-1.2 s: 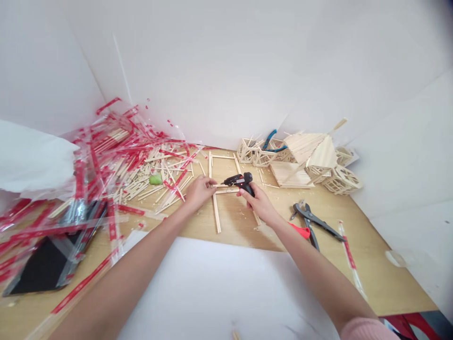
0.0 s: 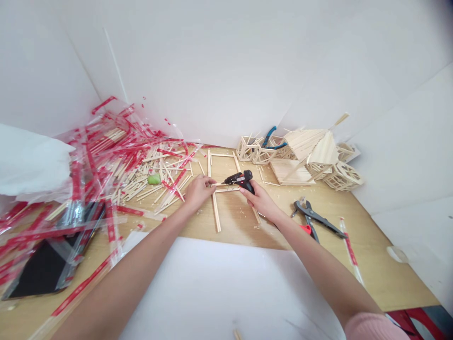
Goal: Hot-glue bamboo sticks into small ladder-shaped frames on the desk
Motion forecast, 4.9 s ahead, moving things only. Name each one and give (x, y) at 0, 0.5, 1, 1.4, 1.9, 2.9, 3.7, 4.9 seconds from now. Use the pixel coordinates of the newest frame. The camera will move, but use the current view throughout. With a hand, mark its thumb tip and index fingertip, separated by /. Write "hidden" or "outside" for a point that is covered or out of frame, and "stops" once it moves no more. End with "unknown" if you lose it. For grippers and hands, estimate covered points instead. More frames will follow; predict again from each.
black hot glue gun: (241, 179) (242, 179) (243, 178) (242, 179) (243, 177) (249, 176) (260, 176) (236, 176)
right hand: (241, 189)/(241, 188) (243, 189)/(243, 187) (244, 189)/(244, 186) (243, 189)/(244, 187) (244, 187)/(244, 186) (249, 185)/(252, 186) (259, 184)/(260, 185) (234, 186)/(237, 186)

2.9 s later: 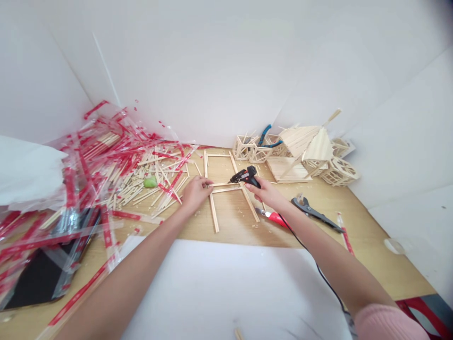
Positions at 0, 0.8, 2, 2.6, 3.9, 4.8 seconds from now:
black hot glue gun: (246, 176) (256, 175) (231, 176) (227, 177) (246, 175) (256, 176)
right hand: (245, 185)/(248, 185) (255, 183)/(257, 184) (230, 185)/(233, 185) (226, 186)/(229, 186) (245, 184)/(248, 185) (254, 184)/(258, 186)

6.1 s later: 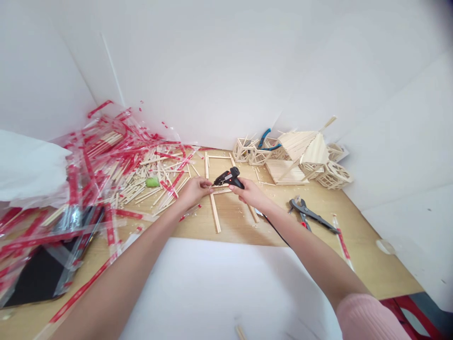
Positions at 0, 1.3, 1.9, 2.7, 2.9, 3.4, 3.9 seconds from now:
black hot glue gun: (229, 178) (250, 177) (263, 179) (270, 180) (295, 188) (309, 215) (299, 220)
single bamboo stick: (195, 170) (195, 170) (195, 170) (195, 170) (195, 170) (203, 182) (199, 180)
left hand: (215, 190)/(212, 185) (213, 190)/(212, 185) (214, 190)/(213, 185) (214, 187)/(212, 185) (212, 185)/(212, 184) (205, 182)/(207, 178) (199, 176)/(198, 173)
right hand: (228, 186)/(232, 187) (249, 185)/(251, 186) (262, 186)/(263, 188) (269, 188)/(269, 188) (293, 198)/(290, 191) (307, 225)/(311, 214) (300, 227)/(309, 213)

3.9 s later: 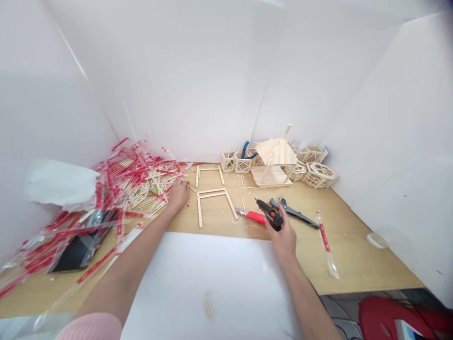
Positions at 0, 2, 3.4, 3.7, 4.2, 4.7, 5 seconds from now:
black hot glue gun: (271, 214) (308, 227) stops
bamboo frame with two crossbars: (213, 195) (214, 196) (217, 158) (217, 159) (213, 193) (217, 196) (212, 197)
single bamboo stick: (191, 189) hidden hidden hidden (199, 209) stops
left hand: (188, 185)/(190, 183) (203, 201)/(193, 202) (196, 170)/(196, 163) (198, 171)/(196, 163) (198, 200)/(200, 192) (210, 198)/(207, 197) (233, 212)/(226, 198)
right hand: (268, 219)/(278, 207) (251, 207)/(253, 207) (236, 168)/(238, 167) (235, 170)/(238, 170) (229, 202)/(233, 205) (231, 190)/(229, 189) (226, 192)/(228, 195)

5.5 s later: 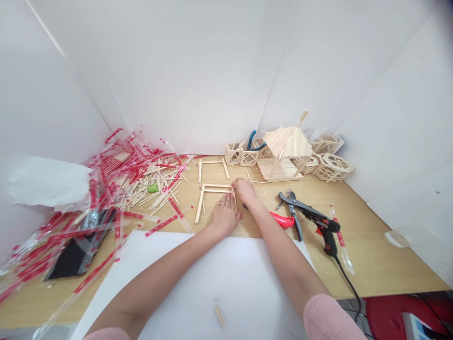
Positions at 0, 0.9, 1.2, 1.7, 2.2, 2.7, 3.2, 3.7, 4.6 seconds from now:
bamboo frame with two crossbars: (217, 192) (225, 193) (218, 192) (218, 191) (216, 194) (226, 193) stops
single bamboo stick: (204, 208) (204, 208) (204, 208) (204, 208) (190, 188) (188, 199) stops
left hand: (240, 211)/(233, 197) (220, 193)/(221, 196) (198, 192)/(196, 192) (201, 193)/(199, 195) (184, 189)/(185, 188) (225, 188)/(227, 186) stops

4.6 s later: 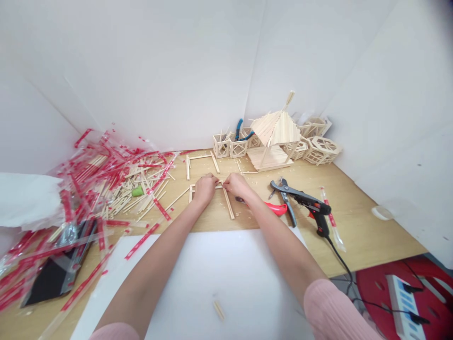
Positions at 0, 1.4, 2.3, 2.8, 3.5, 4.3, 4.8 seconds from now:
black hot glue gun: (317, 209) (325, 201) (239, 179) (238, 179) (239, 178) (238, 179) hidden
right hand: (225, 185)/(227, 189) (314, 206)/(315, 202) (235, 182)/(236, 189) stops

